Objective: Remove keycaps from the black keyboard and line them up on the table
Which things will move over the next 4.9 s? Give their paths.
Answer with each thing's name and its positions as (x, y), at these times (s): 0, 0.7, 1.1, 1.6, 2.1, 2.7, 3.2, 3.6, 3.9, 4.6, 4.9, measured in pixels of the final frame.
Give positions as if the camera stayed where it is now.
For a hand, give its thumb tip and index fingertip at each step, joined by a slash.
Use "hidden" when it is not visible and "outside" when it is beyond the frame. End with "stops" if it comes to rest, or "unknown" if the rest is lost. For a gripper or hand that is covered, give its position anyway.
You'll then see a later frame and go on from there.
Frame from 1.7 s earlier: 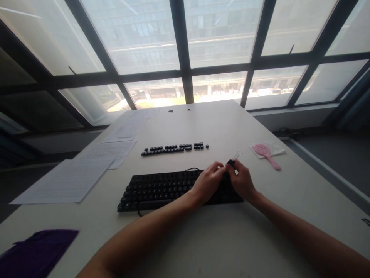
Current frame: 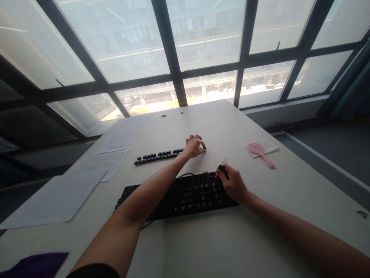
black keycap puller with wire loops: (223, 167) (230, 161) (229, 162) (225, 169) (231, 165) stops
black keycap: hidden hidden hidden hidden (221, 175) (223, 172) (211, 148) (207, 145) stops
left hand: (205, 150)/(205, 149) (203, 148)/(202, 146) (218, 173)/(220, 175) (224, 182)/(224, 178) (221, 177)/(223, 174) (223, 180)/(228, 176) (213, 149)/(213, 146) (210, 147)/(209, 145) (206, 150)/(204, 144) (204, 152)/(204, 144) (209, 151)/(209, 143)
right hand: (218, 170)/(218, 176) (224, 165)/(223, 167) (225, 166)/(225, 170) (223, 173)/(223, 178) (225, 169)/(226, 172) stops

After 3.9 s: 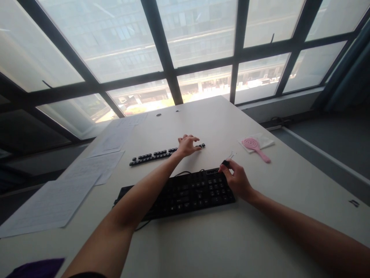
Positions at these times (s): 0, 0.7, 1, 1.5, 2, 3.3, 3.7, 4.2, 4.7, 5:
black keycap puller with wire loops: (227, 162) (226, 162) (227, 162) (227, 161) (236, 156) (231, 161) (231, 161) (230, 161) (240, 154) (241, 153)
black keycap: hidden hidden hidden hidden hidden hidden (221, 170) (239, 192) (262, 222) (260, 219)
left hand: (202, 148)/(200, 141) (200, 149)/(200, 142) (205, 149)/(205, 141) (204, 148)/(206, 140) (187, 137)/(188, 134) (225, 174)/(225, 172) (222, 174)/(224, 165) (223, 173)/(226, 174) (261, 226)/(261, 214) (264, 229)/(263, 225)
right hand: (222, 165)/(222, 171) (221, 166)/(221, 172) (221, 166)/(221, 172) (221, 165)/(222, 171) (230, 159)/(230, 162) (226, 165)/(226, 169) (226, 164)/(226, 167) (224, 165)/(226, 170) (235, 152)/(233, 160) (235, 152)/(234, 159)

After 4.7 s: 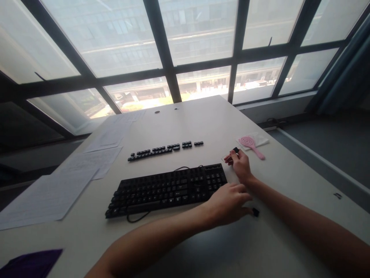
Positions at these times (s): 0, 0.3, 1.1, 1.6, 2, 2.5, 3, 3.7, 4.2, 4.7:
black keycap: (256, 212) (254, 210) (210, 159) (208, 152) (210, 154) (210, 152) (211, 146) (205, 141) stops
left hand: (254, 216)/(254, 205) (257, 219)/(257, 215) (207, 159)/(209, 156) (209, 153)/(209, 148) (211, 156)/(214, 154) (212, 155)/(213, 149) (211, 148)/(213, 147) (205, 144)/(208, 134) stops

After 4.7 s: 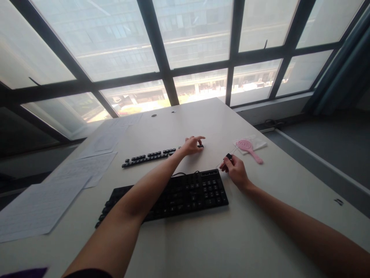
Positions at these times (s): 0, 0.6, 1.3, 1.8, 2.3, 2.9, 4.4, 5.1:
black keycap puller with wire loops: (230, 156) (231, 156) (222, 163) (195, 147) (194, 147) (193, 147) (167, 169) (115, 198)
left hand: (202, 148)/(205, 138) (184, 137)/(185, 132) (119, 190)/(123, 181) (101, 209)/(106, 200) (97, 210)/(104, 202) (98, 210)/(105, 202) (107, 219)/(117, 211) (104, 219)/(113, 212)
right hand: (224, 156)/(224, 163) (225, 156)/(224, 163) (214, 164)/(213, 166) (188, 152)/(189, 152) (189, 150)/(190, 151) (189, 151)/(190, 152) (160, 176)/(165, 179) (111, 207)/(114, 211)

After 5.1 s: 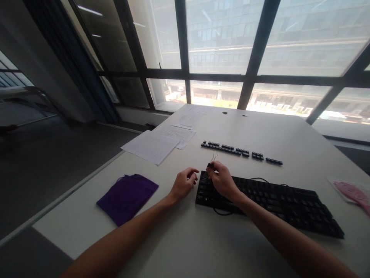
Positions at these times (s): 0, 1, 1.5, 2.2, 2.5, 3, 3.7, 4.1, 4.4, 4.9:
black keycap puller with wire loops: (212, 164) (208, 169) (206, 177) (208, 177) (213, 172) (215, 171) (224, 167) stops
black keycap: hidden hidden hidden hidden (205, 181) (204, 181) (200, 173) (198, 161) (201, 149) (201, 147)
left hand: (196, 174)/(199, 173) (198, 178)/(203, 179) (201, 182)/(205, 181) (203, 187)/(206, 184) (205, 187)/(207, 182) (204, 186)/(206, 184) (201, 176)/(202, 175) (199, 162)/(201, 161) (203, 151)/(204, 149) (202, 148)/(203, 147)
right hand: (208, 169)/(209, 173) (204, 174)/(207, 180) (205, 181)/(205, 186) (204, 180)/(206, 188) (208, 175)/(207, 182) (209, 174)/(208, 180) (216, 167)/(214, 171) stops

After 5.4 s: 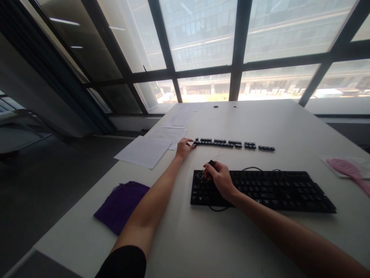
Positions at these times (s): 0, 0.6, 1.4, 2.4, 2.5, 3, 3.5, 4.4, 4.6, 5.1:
black keycap puller with wire loops: (212, 162) (209, 165) (211, 166) (211, 163) (211, 163) (211, 164) (211, 164) (213, 163) (210, 169) (211, 170)
black keycap: hidden hidden (203, 178) (193, 165) (195, 161) (198, 154) (199, 146) stops
left hand: (194, 146)/(194, 141) (191, 148)/(191, 144) (204, 184)/(206, 179) (195, 166)/(195, 160) (197, 163)/(197, 160) (199, 154)/(201, 153) (198, 147)/(200, 145) (197, 153)/(200, 151) (199, 172)/(205, 172) (208, 184)/(210, 181)
right hand: (205, 164)/(204, 168) (205, 170)/(203, 173) (205, 171)/(205, 176) (206, 167)/(206, 171) (206, 167)/(206, 171) (206, 167)/(206, 172) (206, 167)/(205, 174) (210, 168)/(210, 172) (208, 173)/(210, 179) (209, 175)/(210, 181)

